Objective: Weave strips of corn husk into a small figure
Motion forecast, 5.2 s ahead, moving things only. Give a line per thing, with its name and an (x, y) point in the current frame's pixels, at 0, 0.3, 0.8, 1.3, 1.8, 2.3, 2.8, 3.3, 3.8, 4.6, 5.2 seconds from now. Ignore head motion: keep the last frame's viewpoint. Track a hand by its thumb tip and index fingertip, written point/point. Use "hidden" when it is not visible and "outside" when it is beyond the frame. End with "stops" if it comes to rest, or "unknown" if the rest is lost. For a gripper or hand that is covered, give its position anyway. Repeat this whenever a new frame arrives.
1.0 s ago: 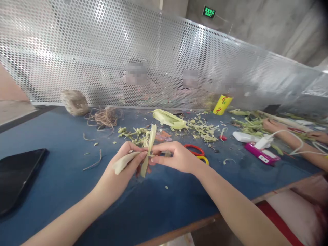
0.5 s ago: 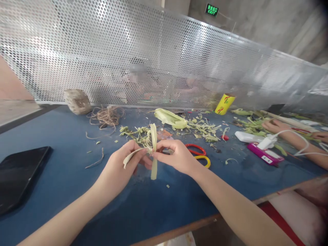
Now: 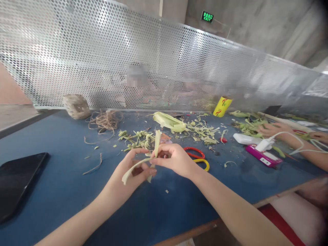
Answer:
pale green woven corn husk strips: (153, 158) (155, 154) (149, 161) (148, 158) (150, 159) (147, 154) (149, 161) (150, 160) (148, 159) (141, 161) (146, 156)
left hand: (157, 168)/(149, 153) (156, 167)/(150, 155) (155, 169)/(150, 157) (151, 164)/(154, 160) (153, 165)/(155, 161) (145, 153)/(147, 147) (152, 164)/(144, 147) (152, 166)/(148, 149) (150, 161)/(151, 157) (148, 159)/(144, 159) (150, 157)/(149, 156)
right hand: (150, 164)/(151, 161) (150, 159)/(153, 158) (149, 164)/(146, 164) (148, 161)/(144, 159) (151, 158)/(149, 159) (153, 151)/(147, 150) (148, 166)/(146, 161) (149, 164)/(148, 158) (155, 156)/(156, 143) (153, 171)/(150, 174) (156, 152)/(155, 154)

